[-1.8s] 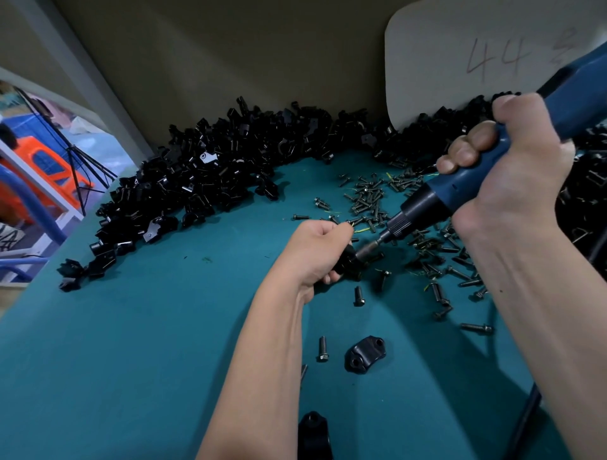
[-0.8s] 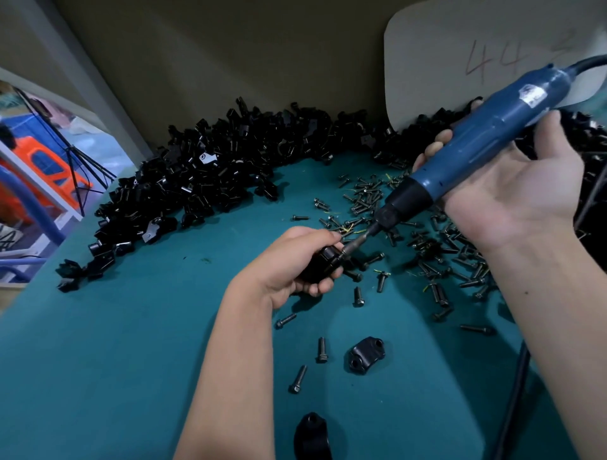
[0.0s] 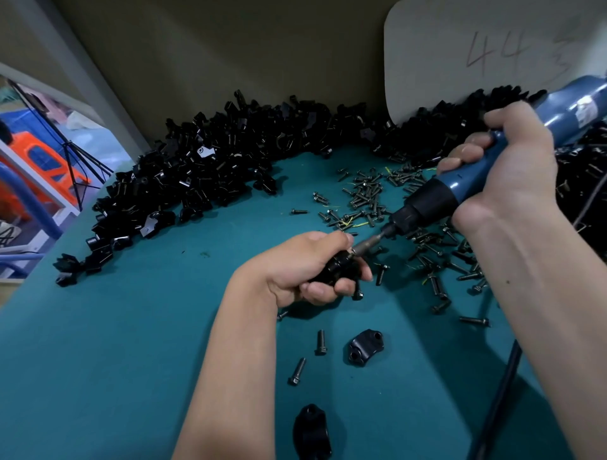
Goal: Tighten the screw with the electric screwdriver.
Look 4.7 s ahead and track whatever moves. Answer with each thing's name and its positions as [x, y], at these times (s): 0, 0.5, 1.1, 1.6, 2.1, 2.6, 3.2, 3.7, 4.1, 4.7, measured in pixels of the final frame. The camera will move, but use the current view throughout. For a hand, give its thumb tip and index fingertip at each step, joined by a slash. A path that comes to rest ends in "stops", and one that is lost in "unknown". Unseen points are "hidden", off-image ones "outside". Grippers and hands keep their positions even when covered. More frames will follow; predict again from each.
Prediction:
blue electric screwdriver: [488, 165] [491, 150] [482, 133] [491, 136] [452, 122] [451, 141] [499, 160] [502, 159] [496, 163] [419, 211]
black ring clamp assembly: [338, 268] [342, 269] [338, 272] [334, 263] [306, 263] [312, 260] [335, 247] [338, 249] [303, 222] [315, 223]
left hand: [353, 245]/[361, 275] [355, 245]/[368, 275] [352, 247]/[363, 275] [352, 236]/[362, 266] [325, 232]/[334, 259] [323, 235]/[330, 249] [339, 221]/[335, 233] [341, 224]/[355, 238] [330, 228]/[330, 223] [318, 206]/[317, 213]
right hand: [470, 124]/[490, 135] [581, 91]/[491, 115] [542, 87]/[482, 80] [546, 94]/[495, 83] [533, 80]/[451, 74] [529, 101]/[466, 105] [475, 127]/[493, 137] [492, 122]/[509, 136] [483, 99]/[480, 133] [397, 185]/[419, 190]

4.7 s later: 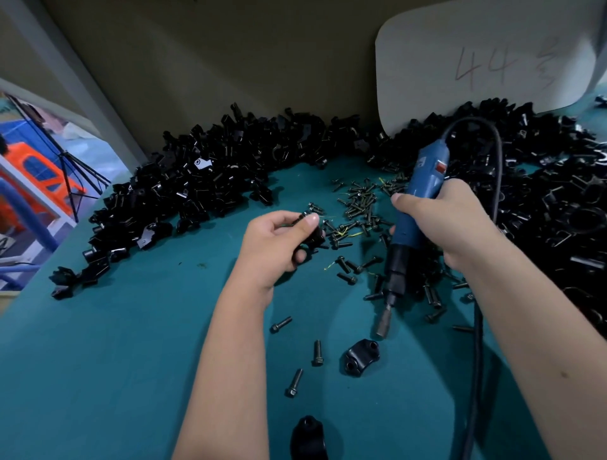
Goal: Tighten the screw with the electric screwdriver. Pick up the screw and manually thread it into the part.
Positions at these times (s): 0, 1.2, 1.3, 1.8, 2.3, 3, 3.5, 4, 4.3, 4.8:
blue electric screwdriver: [411, 224] [399, 276] stops
black ring clamp assembly: [311, 233] [317, 218] [322, 219] [325, 212] [325, 210] [268, 227] [291, 240] [291, 242] [278, 238] [281, 240]
left hand: [313, 217]/[313, 224] [322, 231]/[323, 214] [322, 236]/[324, 214] [321, 237]/[329, 205] [321, 234]/[329, 202] [268, 198]/[274, 214] [294, 209]/[297, 230] [295, 215]/[297, 231] [280, 214]/[279, 229] [283, 215]/[283, 231]
right hand: [390, 196]/[411, 201] [361, 264]/[367, 258] [347, 220]/[350, 228] [319, 216]/[354, 232] [321, 217]/[351, 227] [349, 277]/[349, 277] [363, 273]/[351, 282] [333, 269]/[331, 264] [317, 340]/[312, 318] [335, 322]/[344, 304]

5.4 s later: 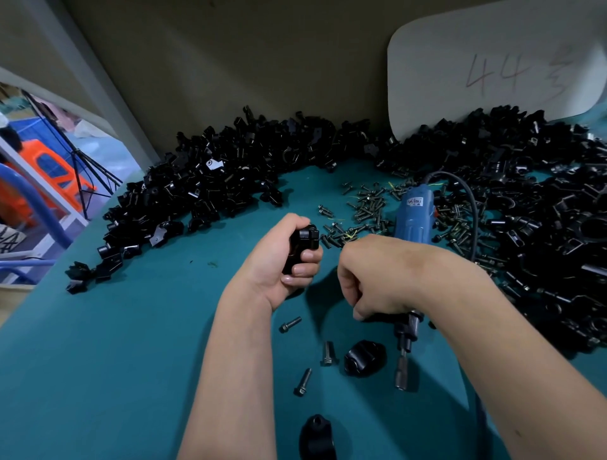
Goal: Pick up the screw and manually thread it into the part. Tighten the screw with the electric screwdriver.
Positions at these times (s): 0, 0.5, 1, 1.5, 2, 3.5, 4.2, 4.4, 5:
black ring clamp assembly: [302, 247] [312, 254] [325, 256] [328, 254] [327, 244] [326, 233] [342, 214] [346, 207] [331, 235]
small dark screw: hidden [339, 222] [341, 238] [342, 241] [338, 226] [328, 209] [348, 191] [356, 192] [345, 213]
left hand: [311, 222]/[308, 238] [326, 232]/[322, 246] [342, 222]/[344, 251] [342, 223]/[351, 250] [330, 213]/[351, 237] [319, 199]/[347, 217] [348, 190]/[348, 205] [361, 201]/[344, 207] [332, 208]/[337, 228]
right hand: [355, 308]/[353, 306] [336, 211]/[344, 224] [327, 218]/[355, 230] [328, 219]/[350, 235] [340, 223]/[345, 227] [335, 206]/[350, 213] [351, 187]/[362, 198] [357, 181]/[365, 194] [381, 230]/[432, 222]

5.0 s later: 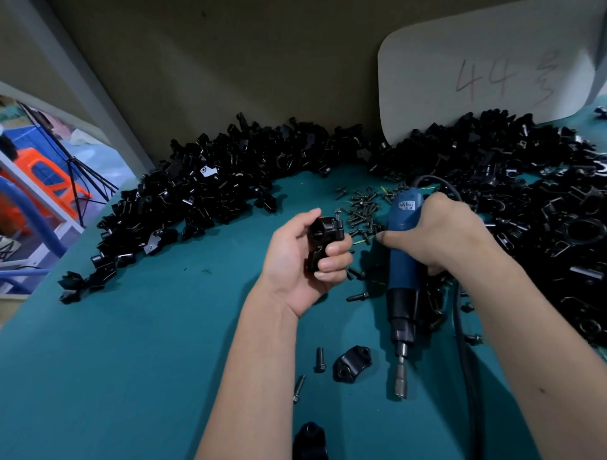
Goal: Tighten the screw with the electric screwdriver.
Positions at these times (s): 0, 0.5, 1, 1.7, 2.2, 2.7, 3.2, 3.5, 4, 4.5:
blue electric screwdriver: [404, 273] [417, 201] [476, 174] [456, 171] [439, 166] [466, 180] [469, 183] [466, 174] [465, 174] [462, 177]
black ring clamp assembly: [323, 241] [315, 240] [318, 276] [329, 280] [318, 276] [330, 282] [334, 284] [338, 288] [335, 284] [334, 284]
small dark screw: [337, 219] [317, 218] [342, 268] [347, 271] [335, 272] [349, 275] hidden hidden hidden hidden
left hand: [324, 213]/[329, 234] [322, 223]/[331, 235] [337, 254]/[327, 276] [339, 264]/[329, 279] [333, 257]/[319, 275] [339, 265]/[332, 278] [344, 270]/[335, 278] [346, 274]/[335, 282] [346, 270]/[339, 279] [344, 269]/[336, 280]
right hand: [374, 235]/[424, 225] [430, 142]/[423, 176] [467, 114]/[474, 134] [510, 136]/[465, 131] [501, 113]/[442, 130] [460, 125]/[471, 141] [460, 134]/[477, 147] [456, 131]/[475, 140] [456, 130]/[476, 141] [451, 132]/[472, 145]

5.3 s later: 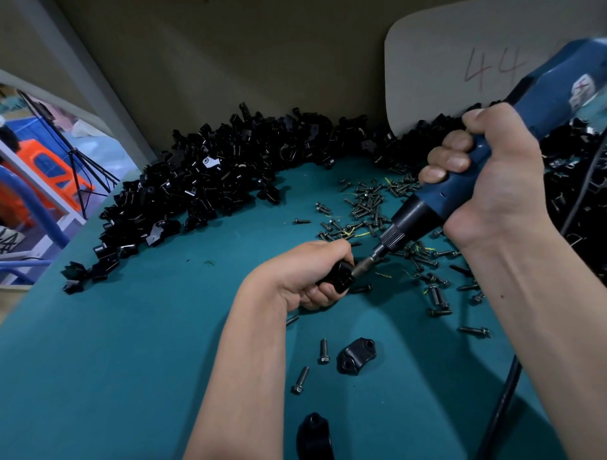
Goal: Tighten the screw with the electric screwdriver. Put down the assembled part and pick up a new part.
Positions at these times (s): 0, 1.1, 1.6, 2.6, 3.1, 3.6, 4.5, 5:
blue electric screwdriver: [472, 166] [474, 170] [479, 169] [432, 197] [378, 244] [374, 268] stops
black ring clamp assembly: [338, 276] [336, 273] [336, 271] [316, 236] [336, 212] [574, 163] hidden hidden
left hand: [347, 261]/[337, 274] [346, 257]/[335, 275] [345, 254]/[334, 272] [312, 222]/[325, 230] [341, 214]/[336, 204] [593, 187]/[585, 166] [488, 186]/[507, 186] [391, 162]/[400, 160]
right hand: [455, 122]/[478, 137] [452, 131]/[476, 144] [456, 133]/[479, 147] [402, 161]/[412, 159] [366, 191]/[377, 179] [548, 160]/[572, 149] [486, 175]/[466, 160] [431, 124]/[425, 112]

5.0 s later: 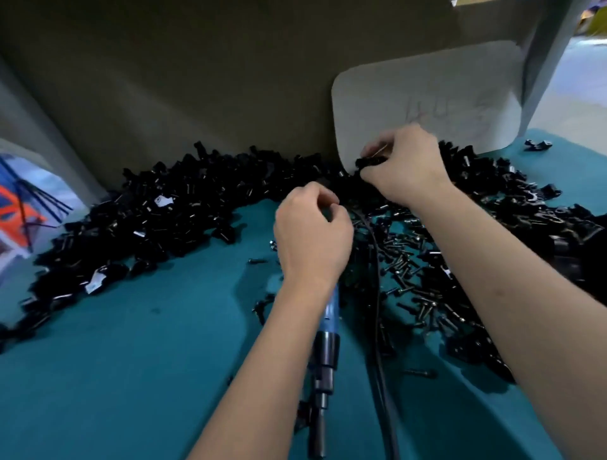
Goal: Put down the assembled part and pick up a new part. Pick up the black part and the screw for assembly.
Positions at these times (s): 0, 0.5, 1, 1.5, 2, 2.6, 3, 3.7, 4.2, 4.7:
black clamp body with socket: hidden [258, 242] [290, 250] [275, 250] [276, 261] [264, 264] [267, 265] [276, 264] [276, 262] [290, 265]
black curved clamp cap: [371, 163] [326, 204] [342, 226] [316, 230] [296, 240] [277, 238] [279, 241] [290, 246] [291, 245] [300, 244]
left hand: [331, 207]/[339, 205] [266, 240]/[248, 236] [297, 279]/[278, 226] [268, 244]/[270, 239] [269, 252]/[283, 240] [266, 246]/[268, 229] [272, 251]/[279, 240] [279, 243]/[288, 242] [280, 243]/[287, 242] [297, 248]/[300, 239]
right hand: [369, 169]/[363, 158] [305, 207]/[306, 211] [337, 214]/[321, 213] [303, 246]/[303, 215] [295, 256]/[291, 228] [275, 253]/[279, 230] [287, 261]/[280, 231] [400, 245]/[381, 235] [382, 231]/[388, 229] [305, 231]/[301, 229]

